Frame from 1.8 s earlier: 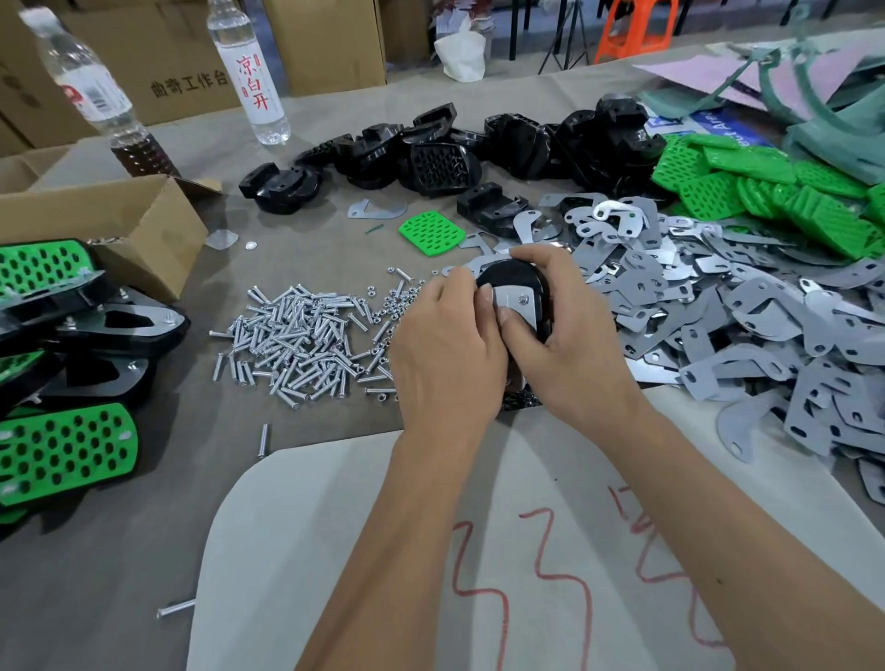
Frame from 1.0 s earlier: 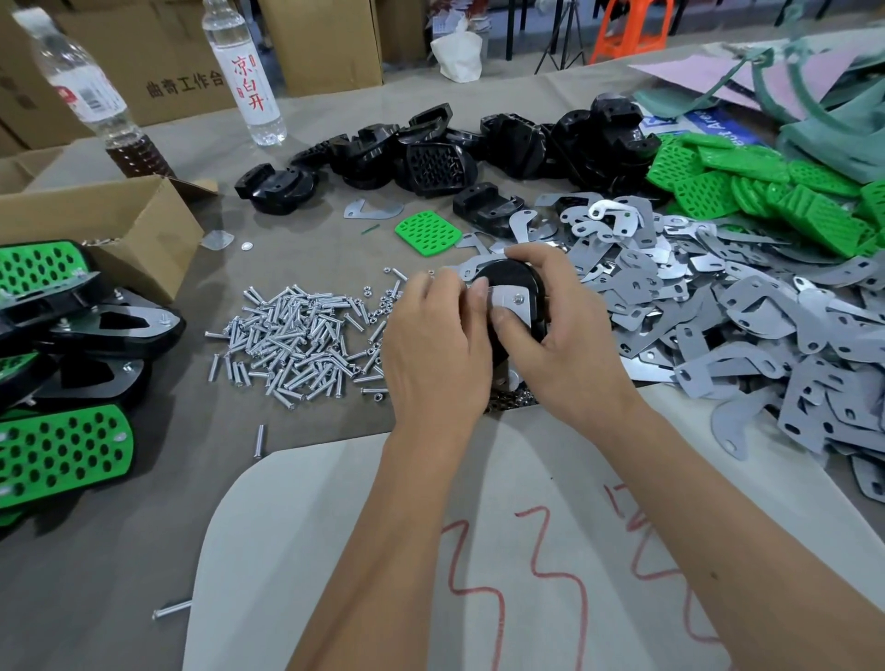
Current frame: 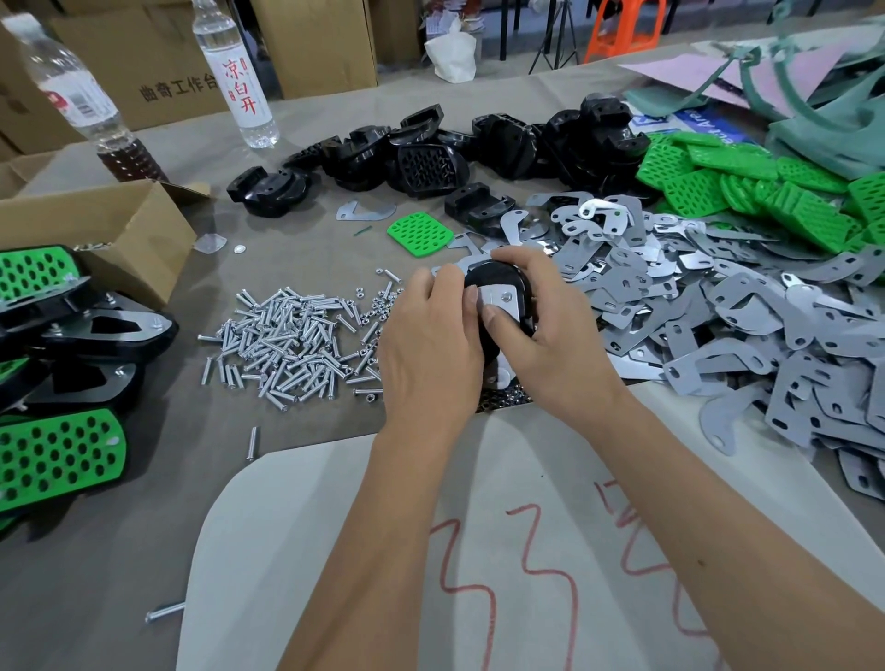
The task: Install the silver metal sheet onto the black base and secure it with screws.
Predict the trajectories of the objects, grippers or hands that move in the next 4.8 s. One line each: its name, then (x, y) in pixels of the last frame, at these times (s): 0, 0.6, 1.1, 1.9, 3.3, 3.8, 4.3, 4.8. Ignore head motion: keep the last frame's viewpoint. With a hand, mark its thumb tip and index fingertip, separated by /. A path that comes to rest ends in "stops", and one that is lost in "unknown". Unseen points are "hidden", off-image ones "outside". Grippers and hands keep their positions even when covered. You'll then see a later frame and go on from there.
black base assembled with metal plate and green grid: (499, 318) (494, 320) (512, 334) (515, 344) (530, 343) (453, 274) (429, 275) (454, 285)
left hand: (465, 281)/(457, 306) (456, 282)/(448, 313) (484, 287)/(467, 306) (486, 298)/(467, 326) (493, 308)/(476, 322) (449, 299)/(440, 284) (425, 287)/(416, 286) (449, 303)/(438, 305)
right hand: (492, 305)/(491, 264) (486, 304)/(490, 259) (506, 304)/(493, 279) (506, 315)/(496, 286) (522, 313)/(503, 293) (498, 296)/(514, 258) (493, 318)/(498, 325) (474, 312)/(475, 309)

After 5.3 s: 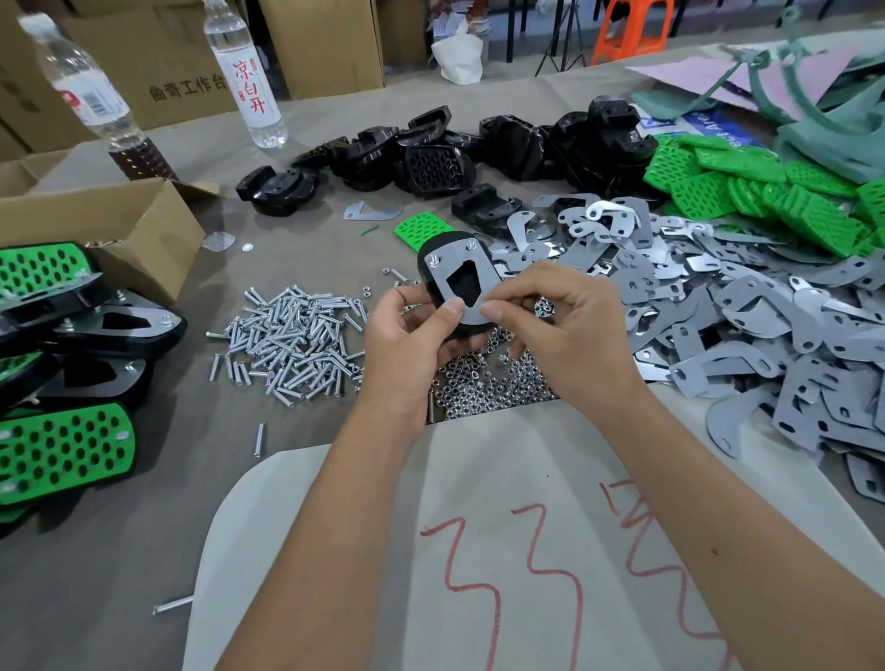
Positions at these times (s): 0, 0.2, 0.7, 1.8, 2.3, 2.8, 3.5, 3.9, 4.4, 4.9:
left hand: (455, 306)/(444, 299) (453, 304)/(440, 296) (461, 303)/(445, 297) (463, 305)/(449, 301) (464, 308)/(455, 300) (466, 309)/(455, 305) (449, 301)/(442, 298) (450, 302)/(435, 296) (465, 308)/(432, 309) (476, 305)/(440, 315)
right hand: (486, 309)/(485, 303) (480, 310)/(481, 304) (480, 316)/(484, 309) (491, 321)/(488, 314) (490, 326)/(492, 318) (482, 340)/(502, 319) (541, 249)/(520, 327) (500, 287)/(530, 327) (487, 311)/(497, 315) (500, 293)/(514, 309)

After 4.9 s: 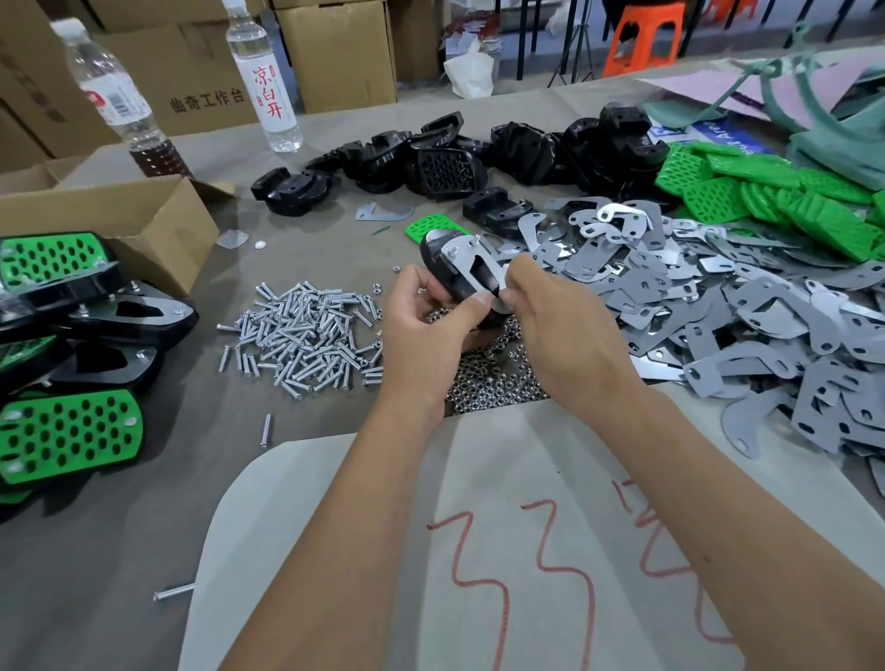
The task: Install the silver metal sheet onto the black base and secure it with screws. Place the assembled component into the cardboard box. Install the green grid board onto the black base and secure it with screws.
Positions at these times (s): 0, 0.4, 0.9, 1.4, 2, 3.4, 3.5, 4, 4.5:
black base assembled with metal plate and green grid: (467, 275) (468, 265) (492, 285) (464, 291) outside hidden hidden hidden (55, 276)
black plastic base: (498, 213) (498, 213) (498, 213) (498, 213) (498, 213) (556, 179) (596, 169) (644, 239) (464, 283)
green grid board: (715, 199) (715, 199) (715, 199) (715, 199) (715, 199) (715, 199) (700, 205) (617, 235) (517, 271)
left hand: (486, 300)/(449, 310) (495, 305)/(454, 314) (445, 278)/(452, 295) (410, 278)/(420, 288) outside (568, 195)/(537, 180) (611, 181)/(563, 187) (638, 214)/(635, 211) (458, 284)/(449, 249)
right hand: (511, 288)/(525, 304) (521, 279)/(531, 300) (521, 274)/(525, 285) (507, 289)/(495, 302) (90, 280)/(104, 252) (571, 150)/(552, 168) (652, 145)/(635, 164) (753, 179)/(735, 185) (537, 274)/(542, 259)

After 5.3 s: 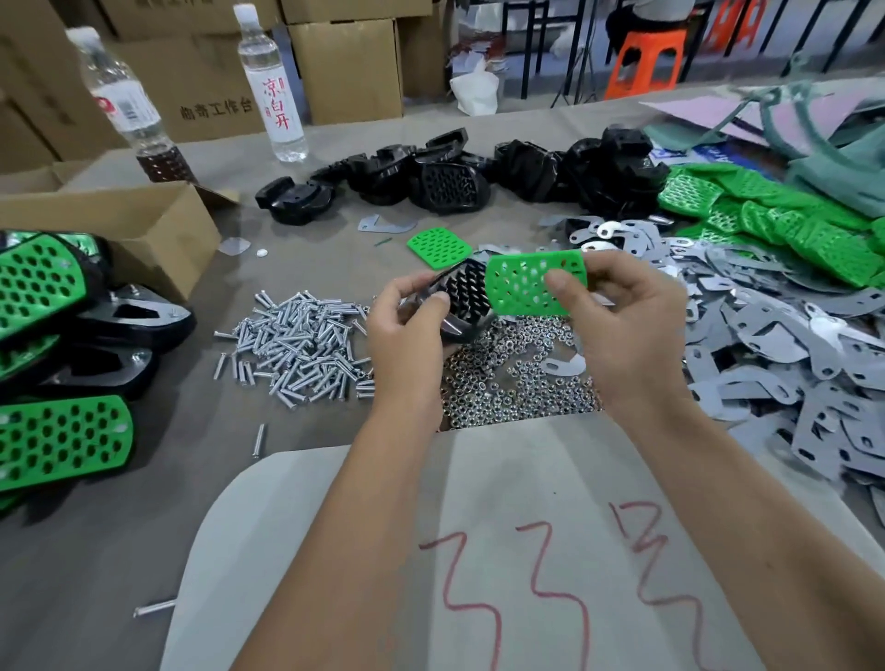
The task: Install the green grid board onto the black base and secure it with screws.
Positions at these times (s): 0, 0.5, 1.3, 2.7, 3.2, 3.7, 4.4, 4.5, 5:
black plastic base: (458, 297) (464, 292) (481, 310) (495, 311) (502, 308) (506, 306) (497, 324) stops
green grid board: (535, 284) (489, 301) (519, 293) (514, 310) (523, 307) (528, 306) (509, 324) (504, 327) (511, 323)
left hand: (444, 303)/(442, 281) (464, 302)/(474, 275) (444, 289)/(474, 280) (489, 310)/(480, 278) (492, 303)/(485, 289) (491, 301)/(487, 290) (447, 283)/(476, 293) (447, 284)/(475, 291) (490, 294)/(481, 311)
right hand: (551, 277)/(558, 267) (518, 306)/(501, 287) (529, 291)/(550, 296) (514, 309)/(521, 285) (532, 302)/(517, 286) (542, 293)/(510, 284) (512, 324)/(495, 303) (507, 326)/(494, 311) (512, 324)/(505, 305)

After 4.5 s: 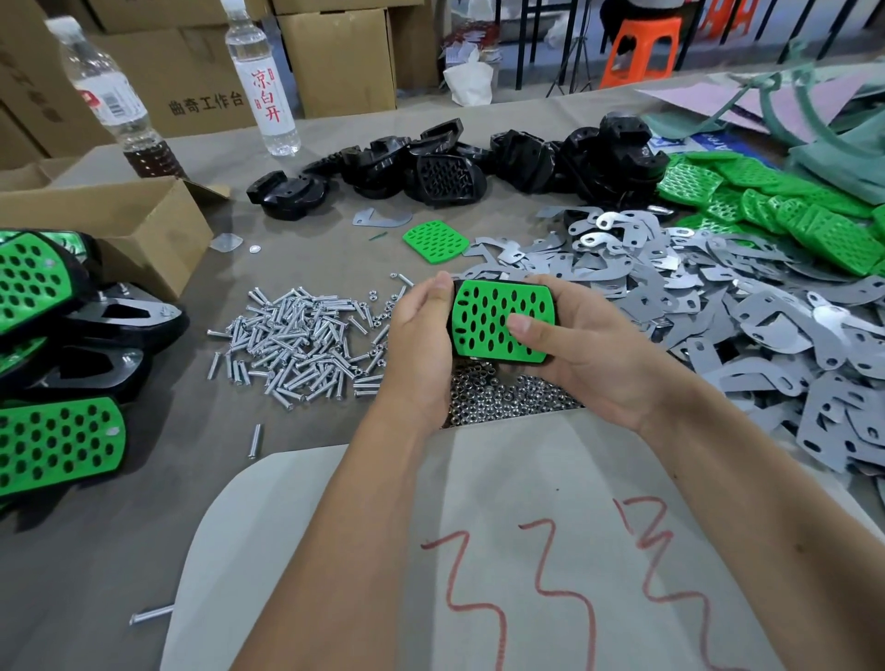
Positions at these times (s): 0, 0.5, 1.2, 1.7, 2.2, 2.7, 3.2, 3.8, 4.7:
green grid board: (503, 321) (510, 317) (517, 322) (523, 322) (529, 324) (512, 310) (513, 315) (500, 317) (510, 314)
left hand: (444, 279)/(473, 286) (489, 288)/(480, 306) (489, 303)/(491, 302) (487, 301)/(495, 310) (494, 303)/(498, 308) (462, 286)/(480, 294) (447, 287)/(477, 301) (461, 287)/(470, 301) (490, 283)/(480, 290)
right hand: (507, 320)/(493, 305) (512, 319)/(504, 299) (525, 324)/(510, 305) (515, 314)/(515, 304) (513, 311)/(525, 297) (505, 306)/(547, 306) (510, 309)/(538, 311) (495, 311)/(538, 306) (514, 312)/(494, 295)

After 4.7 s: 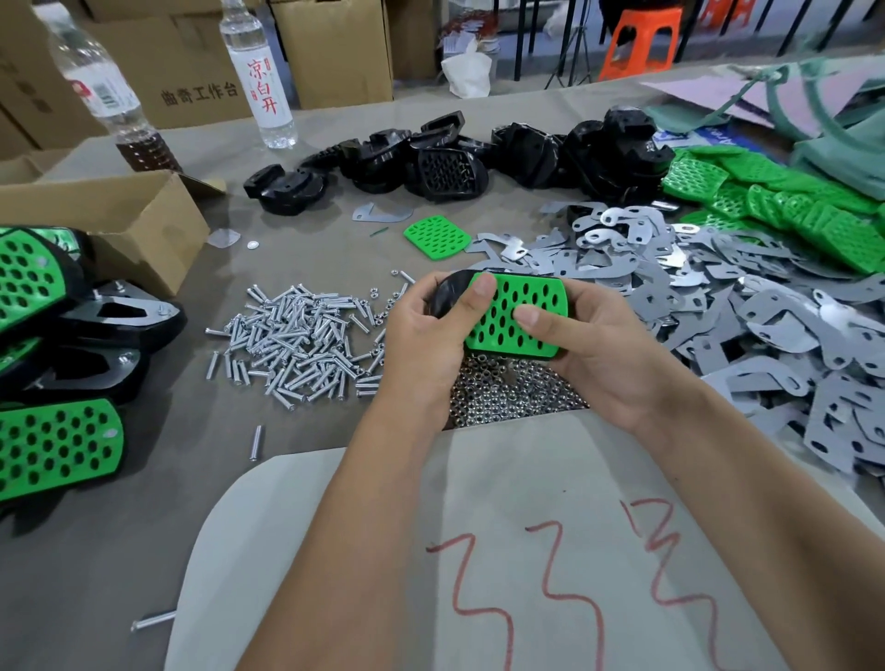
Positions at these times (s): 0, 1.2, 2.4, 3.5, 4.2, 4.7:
black plastic base: (495, 313) (498, 299) (490, 270) (498, 264) (485, 270) (502, 290)
green grid board: (516, 314) (505, 315) (489, 285) (498, 278) (485, 287) (499, 307)
left hand: (495, 282)/(485, 288) (474, 280)/(487, 290) (462, 284)/(467, 292) (493, 293)/(499, 281) (484, 289)/(489, 289) (496, 296)/(507, 291)
right hand: (521, 312)/(499, 294) (521, 293)/(501, 294) (512, 301)/(497, 277) (540, 274)/(500, 284) (509, 295)/(522, 318) (528, 295)/(512, 273)

